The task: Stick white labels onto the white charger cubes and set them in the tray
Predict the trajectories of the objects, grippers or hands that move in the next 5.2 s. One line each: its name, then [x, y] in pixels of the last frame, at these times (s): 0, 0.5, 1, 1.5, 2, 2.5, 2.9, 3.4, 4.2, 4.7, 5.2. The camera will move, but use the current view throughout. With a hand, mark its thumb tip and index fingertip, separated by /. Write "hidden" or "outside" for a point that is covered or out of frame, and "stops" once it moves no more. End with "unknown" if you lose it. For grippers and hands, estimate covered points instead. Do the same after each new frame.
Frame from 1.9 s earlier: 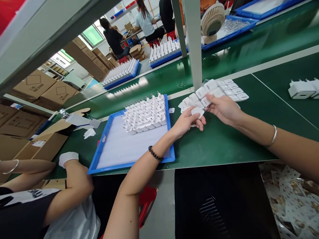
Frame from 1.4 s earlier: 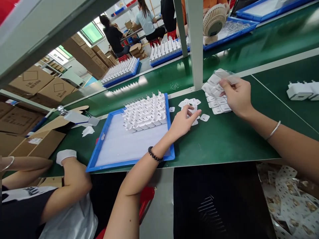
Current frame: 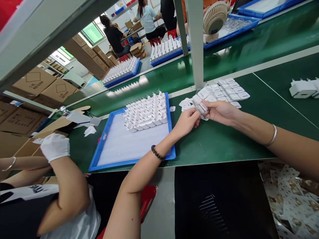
clear plastic sheet of white labels: [202, 102] [201, 102] [212, 88] [203, 96] [204, 97] [213, 88] [204, 93] [218, 89] [205, 106] [206, 105] [210, 97]
left hand: [199, 114]/[198, 120] [197, 113]/[199, 119] [195, 110]/[194, 116] [199, 108]/[193, 114] [203, 107]/[201, 113] [197, 109]/[198, 117] [189, 101]/[187, 106] [191, 100]/[188, 105] [200, 109]/[200, 105] [201, 105]/[200, 114] [191, 105]/[193, 115]
right hand: [200, 102]/[201, 104] [201, 102]/[200, 101] [214, 88]/[214, 86] [206, 94]/[206, 93] [207, 96]/[201, 96] [220, 85]/[216, 83] [207, 99]/[204, 96] [230, 78]/[230, 74] [202, 108]/[203, 103] [197, 109]/[201, 106] [207, 100]/[208, 97]

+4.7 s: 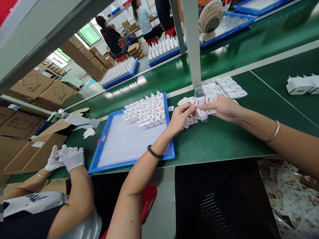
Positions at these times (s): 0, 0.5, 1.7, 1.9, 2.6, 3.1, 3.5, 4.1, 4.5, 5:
clear plastic sheet of white labels: [203, 104] [208, 96] [220, 87] [207, 97] [205, 105] [207, 105] [209, 97] [205, 107] [205, 106] [226, 84]
left hand: [199, 104]/[198, 114] [189, 105]/[192, 114] [195, 104]/[185, 120] [193, 102]/[186, 112] [198, 111]/[202, 113] [198, 106]/[199, 110] [191, 103]/[188, 114] [198, 107]/[195, 116] [196, 106]/[193, 115] [187, 104]/[180, 117]
right hand: [195, 108]/[199, 105] [204, 99]/[206, 96] [214, 89]/[213, 83] [206, 96]/[204, 94] [200, 104]/[198, 102] [207, 97]/[203, 95] [216, 87]/[210, 88] unknown

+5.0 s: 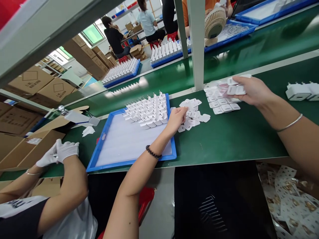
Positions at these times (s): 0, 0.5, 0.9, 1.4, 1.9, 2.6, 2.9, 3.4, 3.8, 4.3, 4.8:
clear plastic sheet of white labels: [228, 87] [205, 105] [210, 105] [206, 102] [206, 102] [217, 87] [203, 104] [206, 99] [234, 75] [201, 104] [201, 104]
left hand: [190, 105]/[182, 117] [206, 111]/[198, 116] [197, 103]/[192, 116] [206, 110]/[197, 118] [208, 111]/[200, 123] [196, 102]/[185, 118] [208, 109]/[197, 120] [201, 108]/[195, 119] [192, 104]/[186, 118] [204, 110]/[195, 119] [204, 108]/[200, 119]
right hand: [230, 81]/[228, 82] [199, 107]/[202, 107] [208, 98]/[211, 98] [203, 99]/[207, 100] [200, 107]/[205, 109] [218, 82]/[220, 87] [199, 103]/[202, 103] [200, 103]/[202, 103] [228, 81]/[230, 80] [199, 103]/[205, 106] [200, 104]/[206, 105]

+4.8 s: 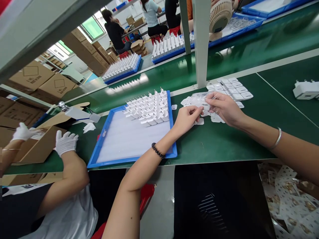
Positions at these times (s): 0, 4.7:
left hand: [206, 106]/[202, 117] [166, 186]/[179, 192]
right hand: [202, 102]/[208, 103] [236, 112]/[235, 107]

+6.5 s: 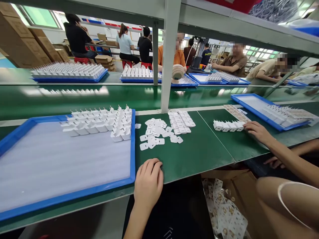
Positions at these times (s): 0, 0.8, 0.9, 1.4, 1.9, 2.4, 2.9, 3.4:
white charger cube: [218, 125] [212, 125] [205, 131] [157, 159] [158, 159] [161, 159] stops
white square label: hidden hidden hidden hidden [168, 130] [165, 148] [163, 153] [163, 153]
left hand: [158, 167]/[163, 165] [163, 171]/[169, 167] [169, 170]/[169, 156] [164, 158]/[160, 153] [164, 158]/[162, 153] [167, 161]/[165, 152] stops
right hand: [245, 116]/[245, 117] [210, 126]/[216, 127] [201, 133]/[207, 131] [162, 135]/[165, 131] [168, 130]/[168, 134] [164, 149]/[161, 147] [163, 153]/[160, 152] [162, 153]/[160, 155]

